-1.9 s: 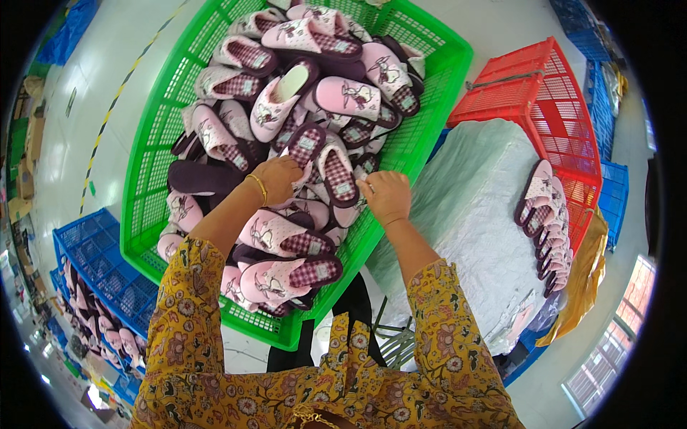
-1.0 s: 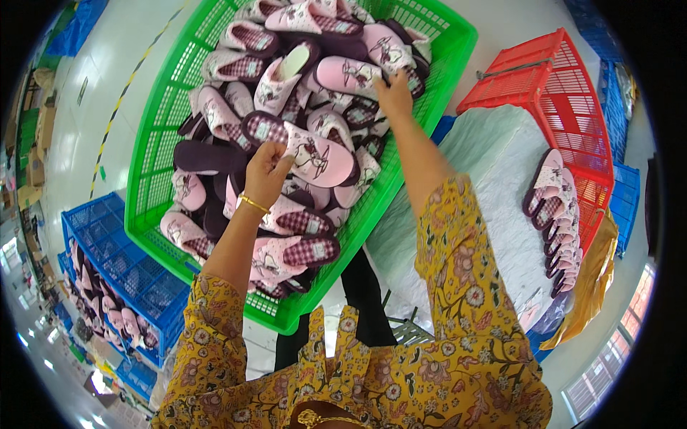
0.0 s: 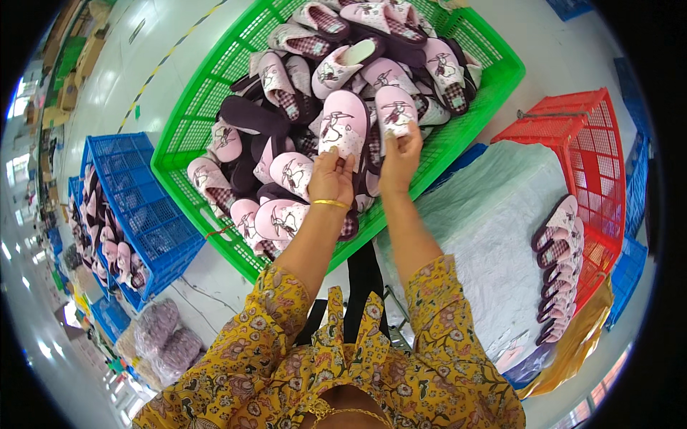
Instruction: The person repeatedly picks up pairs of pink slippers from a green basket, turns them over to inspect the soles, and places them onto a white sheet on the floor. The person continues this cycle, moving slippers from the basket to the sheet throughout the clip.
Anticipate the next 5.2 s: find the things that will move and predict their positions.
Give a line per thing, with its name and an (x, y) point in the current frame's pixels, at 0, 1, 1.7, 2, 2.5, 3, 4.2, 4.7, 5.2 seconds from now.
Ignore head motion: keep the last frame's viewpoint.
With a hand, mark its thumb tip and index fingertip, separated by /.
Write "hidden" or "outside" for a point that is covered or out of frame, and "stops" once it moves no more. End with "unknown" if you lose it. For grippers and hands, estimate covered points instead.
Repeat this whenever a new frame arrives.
pink slipper with plaid insole: (342, 131) (191, 164) (199, 181) (223, 186) (270, 201) (359, 232) (546, 214) stops
pink slipper with plaid insole: hidden hidden (288, 84) (292, 148) (377, 158) (407, 234) (525, 198) stops
left hand: (331, 149)/(329, 150) (201, 192)/(205, 183) (221, 190)/(218, 190) (260, 201)/(255, 195) (283, 206)/(279, 198) (346, 217)/(341, 212) (364, 256)/(368, 252) (257, 216)/(258, 214) (198, 199)/(196, 198)
right hand: (389, 134)/(408, 123) (331, 127)/(335, 124) (332, 90)/(323, 100) (327, 149)/(313, 153) (391, 176)/(402, 172) (377, 212)/(383, 192) (530, 212)/(531, 213) (518, 227)/(517, 228) (325, 140)/(327, 136)

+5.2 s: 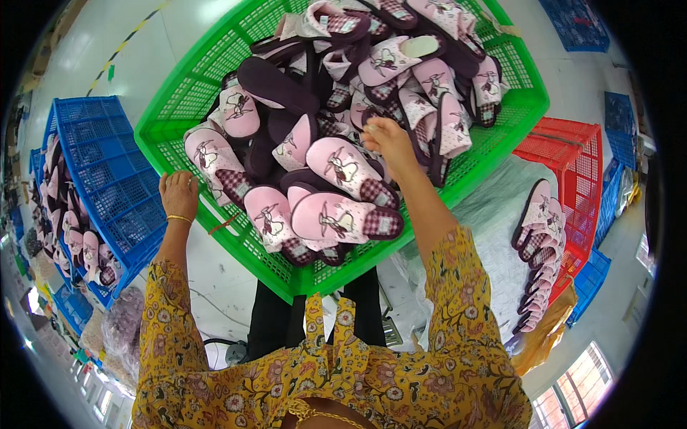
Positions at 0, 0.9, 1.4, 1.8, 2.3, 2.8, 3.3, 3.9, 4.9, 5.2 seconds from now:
pink slipper with plaid insole: hidden hidden (338, 113) (283, 131) (247, 121) (243, 129) (404, 106) (422, 124) (485, 253) (491, 252)
pink slipper with cardboard insert: (399, 58) (399, 58) (399, 58) (399, 58) (399, 58) (399, 58) (399, 58) (429, 77) (510, 239) (514, 241)
right hand: (372, 129)/(370, 123) (344, 98)/(345, 101) (363, 127)/(359, 128) (321, 154)/(314, 150) (259, 137)/(269, 107) (254, 122)/(262, 105) (393, 88)/(408, 69) (429, 107)/(440, 98) (505, 258)/(507, 260) (455, 178)/(456, 172)

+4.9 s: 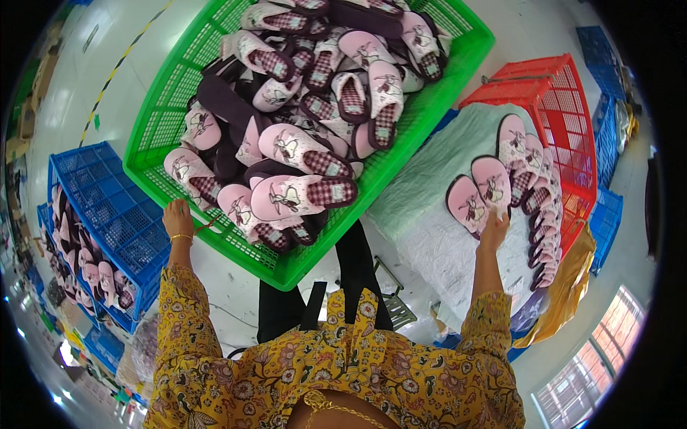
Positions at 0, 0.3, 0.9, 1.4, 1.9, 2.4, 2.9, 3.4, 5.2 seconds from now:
pink slipper with plaid insole: (277, 93) (277, 93) (281, 96) (287, 99) (330, 94) (377, 120) (377, 115) (384, 119) (458, 240)
pink slipper with plaid insole: hidden hidden hidden hidden hidden hidden hidden (296, 83) (434, 264)
left hand: (184, 202)/(183, 202) (171, 186)/(171, 186) (172, 183)/(172, 183) (173, 183)/(173, 182) (164, 169)/(162, 165) (287, 97)/(288, 92) (297, 99)/(306, 95) (281, 83)/(287, 75) (302, 241)/(305, 232)
right hand: (491, 207)/(495, 209) (396, 133)/(398, 127) (290, 99)/(297, 95) (308, 96)/(311, 104) (348, 113)/(354, 114) (379, 145)/(388, 145) (377, 147)/(386, 146) (373, 139)/(383, 138) (444, 263)/(453, 260)

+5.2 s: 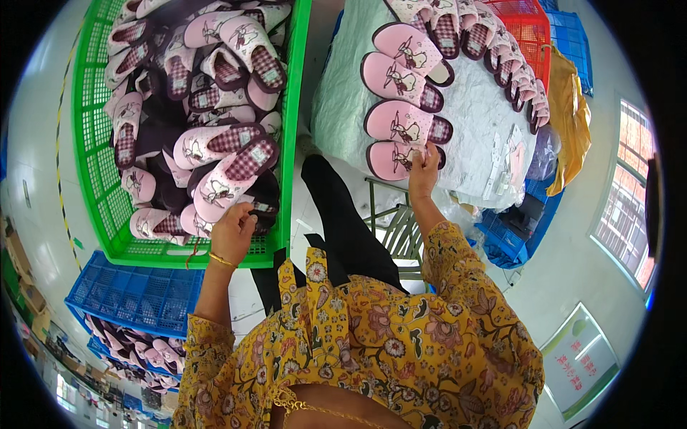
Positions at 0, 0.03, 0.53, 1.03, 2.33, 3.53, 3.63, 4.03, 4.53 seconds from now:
pink slipper with plaid insole: (254, 51) (254, 51) (254, 51) (254, 51) (254, 51) (254, 51) (258, 35) (247, 43) (378, 55)
pink slipper with plaid insole: (220, 98) (220, 98) (220, 98) (220, 98) (171, 98) (231, 41) (231, 42) (210, 47) (338, 133)
left hand: (254, 220)/(251, 210) (250, 220)/(248, 211) (203, 236)/(198, 229) (153, 251)/(152, 250) (155, 246)/(153, 244) (154, 248)/(153, 248) (154, 248)/(153, 248) (153, 246)/(153, 247) (165, 251)/(166, 255)
right hand: (416, 153)/(425, 145) (416, 155)/(426, 147) (419, 154)/(419, 157) (310, 137)/(309, 136) (194, 84)/(199, 86) (252, 37)/(259, 35) (250, 39)/(255, 39) (242, 46)/(246, 48) (370, 98)/(366, 90)

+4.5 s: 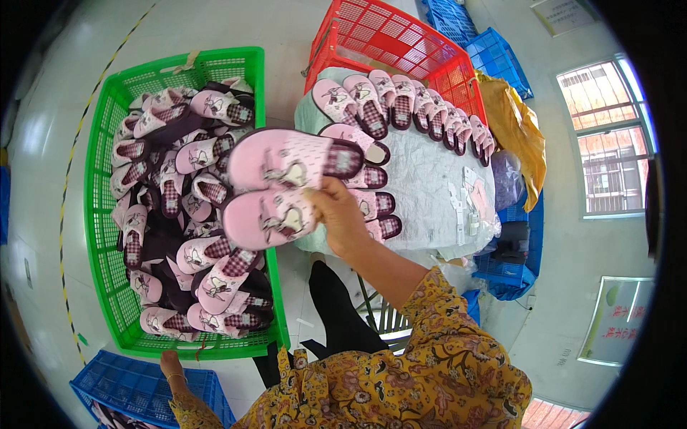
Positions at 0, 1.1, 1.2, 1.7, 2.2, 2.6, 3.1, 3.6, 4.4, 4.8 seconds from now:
pink slipper with plaid insole: (295, 161) (491, 149) (486, 149) (476, 132) hidden hidden hidden hidden hidden hidden
pink slipper with plaid insole: (281, 216) (479, 145) (475, 144) (472, 142) hidden hidden hidden hidden hidden hidden
pink slipper with plaid insole: (206, 152) (206, 152) (206, 152) (206, 152) (206, 152) (207, 150) (179, 181) (156, 201) (139, 207) (148, 175)
pink slipper with plaid insole: (134, 234) (134, 234) (134, 234) (134, 234) (134, 234) (134, 234) (134, 234) (134, 234) (134, 238) (148, 226)
left hand: (173, 352)/(174, 356) (207, 349)/(206, 351) (208, 352)/(207, 354) (193, 337)/(193, 341) (172, 345)/(172, 346) (171, 346)/(170, 345) (173, 346)/(171, 344) (173, 343)/(172, 342) (175, 346)/(173, 344) (179, 343)/(178, 343)
right hand: (307, 190)/(305, 186) (479, 155)/(480, 155) (472, 160)/(472, 160) (402, 156)/(396, 156) (215, 168)/(216, 166) (214, 157)/(217, 155) (189, 179)/(196, 182) (160, 206)/(163, 205) (140, 224)/(142, 214) (176, 202)/(173, 193)

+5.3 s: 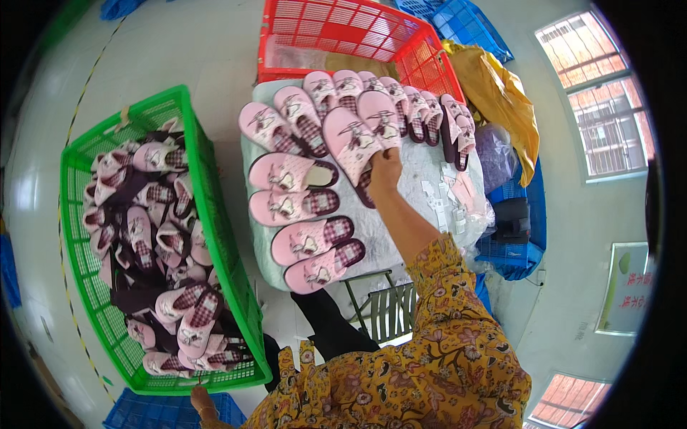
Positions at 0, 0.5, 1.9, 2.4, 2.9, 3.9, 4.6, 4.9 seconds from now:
pink slipper with plaid insole: (381, 124) (451, 120) hidden hidden hidden hidden hidden hidden
pink slipper with plaid insole: (353, 151) (430, 127) hidden hidden hidden hidden hidden hidden
pink slipper with plaid insole: hidden hidden (150, 226) (153, 234) (135, 320) (135, 310) (161, 318) (150, 293)
left hand: (202, 387)/(203, 389) (217, 399)/(217, 401) (165, 375)/(164, 375) (162, 373)/(162, 373) (163, 372)/(162, 372) (127, 327)/(126, 326) (147, 334)/(141, 331) (139, 329)/(133, 327)
right hand: (378, 150)/(379, 150) (439, 129)/(441, 129) (145, 232)/(155, 215) (141, 230)/(140, 221) (135, 326)/(130, 323) (138, 315)/(130, 306) (158, 331)/(137, 325) (147, 303)/(134, 295)

